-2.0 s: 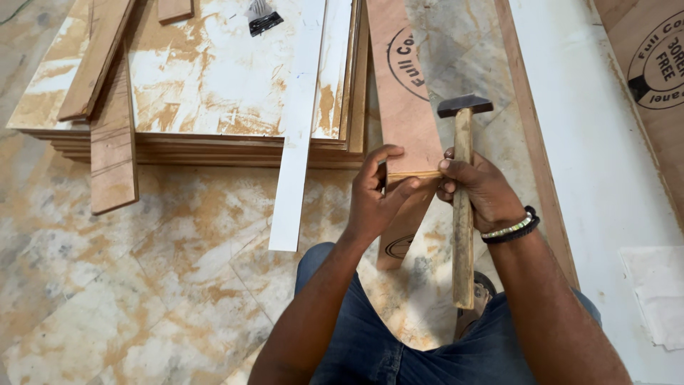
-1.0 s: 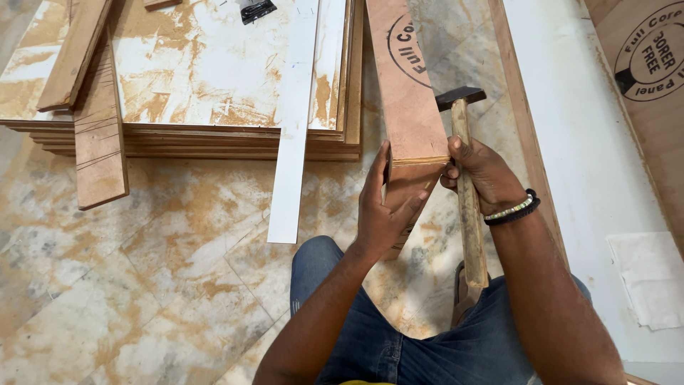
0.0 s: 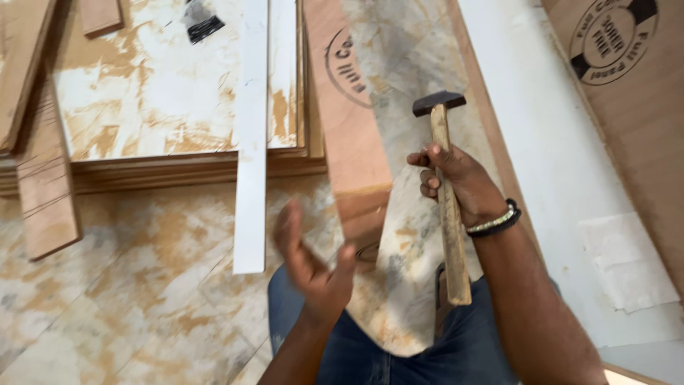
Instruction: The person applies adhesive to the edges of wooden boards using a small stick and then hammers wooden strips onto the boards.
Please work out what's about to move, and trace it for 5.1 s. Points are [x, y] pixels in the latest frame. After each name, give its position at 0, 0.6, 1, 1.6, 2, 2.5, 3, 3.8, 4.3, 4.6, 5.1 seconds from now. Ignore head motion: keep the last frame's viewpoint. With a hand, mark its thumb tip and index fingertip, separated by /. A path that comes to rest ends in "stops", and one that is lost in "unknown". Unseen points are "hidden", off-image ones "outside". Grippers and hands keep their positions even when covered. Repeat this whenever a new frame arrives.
wooden-handled hammer: [447, 192] [470, 199] outside outside outside outside outside outside outside outside outside
left hand: [349, 243]/[294, 211] [477, 222]/[452, 206] outside outside outside outside outside outside outside outside outside
right hand: [434, 144]/[426, 152] [454, 179]/[452, 185] outside outside outside outside outside outside outside outside outside

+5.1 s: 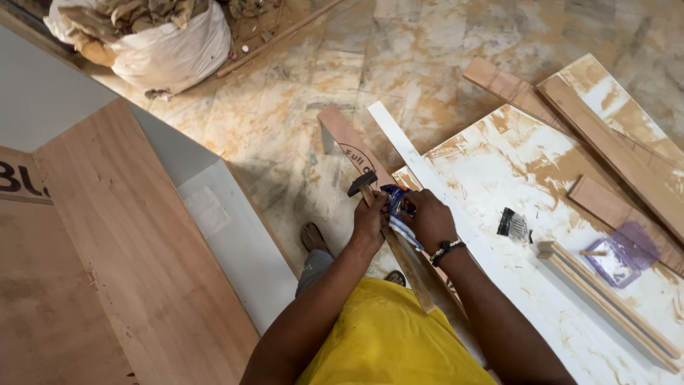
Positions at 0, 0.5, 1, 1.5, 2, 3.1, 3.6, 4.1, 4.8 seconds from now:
wooden-handled hammer: [389, 237] [316, 166] [267, 89] [284, 30] outside [378, 58] [434, 146] [454, 151] [454, 151]
blue plastic pouch: [400, 212] [326, 145] [280, 59] [307, 21] [303, 1] [389, 69] [439, 158] [456, 166] [456, 166]
small metal nail: hidden hidden hidden [353, 31] [302, 70] hidden hidden hidden hidden
left hand: [383, 194]/[382, 196] [323, 139]/[322, 141] [286, 72]/[285, 74] [308, 19]/[306, 21] [326, 17]/[320, 18] [402, 78]/[400, 80] [446, 160]/[443, 158] [421, 117]/[419, 121] [381, 80]/[377, 81]
right hand: [400, 215]/[405, 201] [331, 146]/[336, 141] [280, 63]/[284, 57] [362, 32]/[363, 34] [289, 66]/[295, 70] [367, 78]/[378, 94] [411, 140]/[408, 151] [411, 119]/[411, 126] [380, 93]/[381, 101]

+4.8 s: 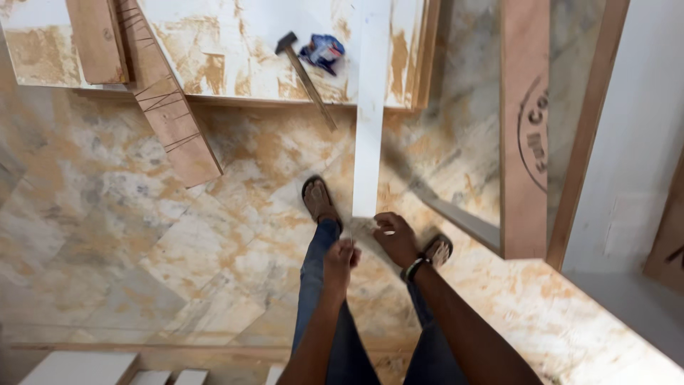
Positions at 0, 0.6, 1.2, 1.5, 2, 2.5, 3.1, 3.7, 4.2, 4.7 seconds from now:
wooden-handled hammer: [307, 81] [310, 102] [378, 347] outside outside outside outside outside outside outside
small metal nail: hidden [252, 241] [345, 301] [449, 368] [499, 377] outside [561, 313] [562, 268] stops
left hand: [351, 246]/[356, 248] [254, 250]/[257, 250] [303, 250]/[305, 252] [449, 378]/[458, 382] outside outside [556, 277]/[556, 269] stops
right hand: [373, 231]/[377, 218] [321, 129]/[340, 115] [379, 335]/[386, 330] outside outside outside [670, 379]/[650, 364] [621, 378]/[598, 340] [612, 382]/[601, 346] [613, 378]/[604, 341]

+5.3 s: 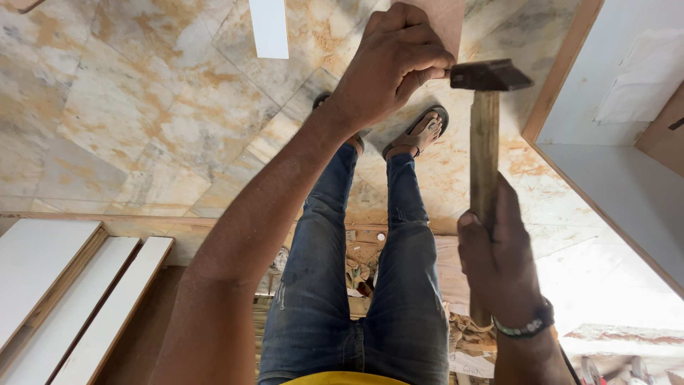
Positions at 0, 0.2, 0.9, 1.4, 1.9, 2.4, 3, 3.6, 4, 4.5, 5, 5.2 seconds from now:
wooden-handled hammer: [484, 182] [537, 181] [508, 154] [489, 60] [506, 46] [502, 38] [509, 26] [503, 46] [502, 54] [496, 74] [491, 73] [495, 63]
long stamped plywood strip: [444, 16] [444, 16] [444, 16] [417, 20] [397, 18] [385, 13] outside outside [438, 4] [440, 5] outside outside
short stamped plywood strip: [385, 67] [385, 67] [385, 67] [385, 67] [383, 57] [390, 53] [398, 53] stops
left hand: [448, 74]/[451, 65] [448, 76]/[451, 69] [446, 73]/[450, 68] [421, 72]/[375, 18] [398, 83]/[382, 67] [396, 78]/[381, 63] [399, 75]/[372, 49] outside/[433, 34] outside/[428, 32] [435, 0]/[431, 27] [418, 16]/[397, 51] outside/[417, 26]
right hand: [471, 221]/[490, 177] [490, 231]/[515, 183] [479, 183]/[475, 163] [452, 47]/[469, 61] [464, 57]/[484, 54] [461, 50]/[481, 48] [462, 54]/[485, 48] [458, 58]/[483, 54] [455, 56]/[484, 52] [446, 87]/[475, 74] [443, 83]/[466, 82] [451, 68]/[472, 65]

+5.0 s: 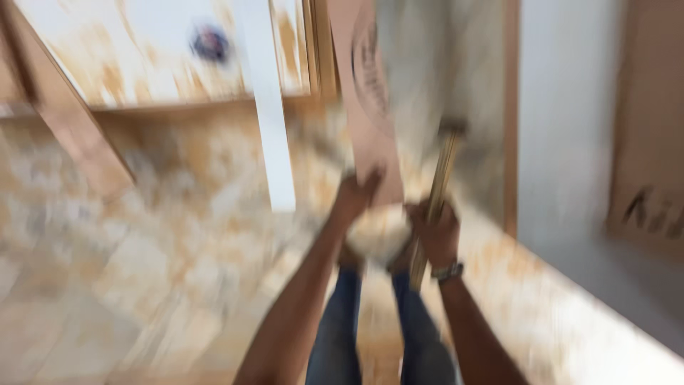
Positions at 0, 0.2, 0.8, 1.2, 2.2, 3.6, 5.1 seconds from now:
wooden-handled hammer: [437, 198] [435, 195] [427, 186] [420, 251] [433, 270] [429, 261] [409, 244]
long stamped plywood strip: [363, 86] [344, 1] outside [362, 111] [364, 97] [363, 115] [359, 142]
left hand: [381, 172]/[373, 192] [383, 163]/[382, 176] [384, 160]/[386, 170] [387, 202]/[379, 173] [392, 185]/[386, 168] [400, 208]/[372, 184] [393, 203]/[378, 188]
right hand: [407, 208]/[423, 206] [408, 199]/[422, 195] [418, 179]/[420, 178] [406, 169]/[409, 167] [410, 167]/[413, 166] [409, 163]/[408, 161] [402, 198]/[395, 184]

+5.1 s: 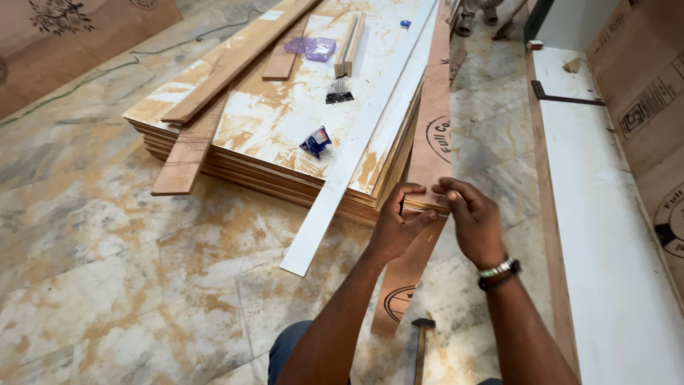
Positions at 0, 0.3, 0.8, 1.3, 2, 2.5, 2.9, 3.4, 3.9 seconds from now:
long stamped plywood strip: [436, 96] [440, 96] [446, 97] [473, 101] [486, 101] [469, 102] [467, 69] [496, 82] [488, 95]
short stamped plywood strip: [403, 278] [403, 277] [405, 272] [418, 280] [419, 289] [406, 304] [390, 310] [399, 314] [403, 320]
left hand: [436, 215]/[425, 191] [437, 213]/[427, 191] [427, 212]/[417, 189] [443, 223]/[432, 200] [429, 240]/[418, 216] [433, 263]/[422, 234] [432, 263]/[420, 236] [446, 271]/[435, 244] [416, 294]/[410, 269]
right hand: [451, 193]/[447, 181] [450, 182]/[441, 188] [469, 175]/[458, 176] [454, 284]/[450, 283] [475, 221]/[441, 207] [449, 234]/[431, 235] [449, 235]/[432, 235] [463, 248]/[446, 245] [445, 271]/[436, 258]

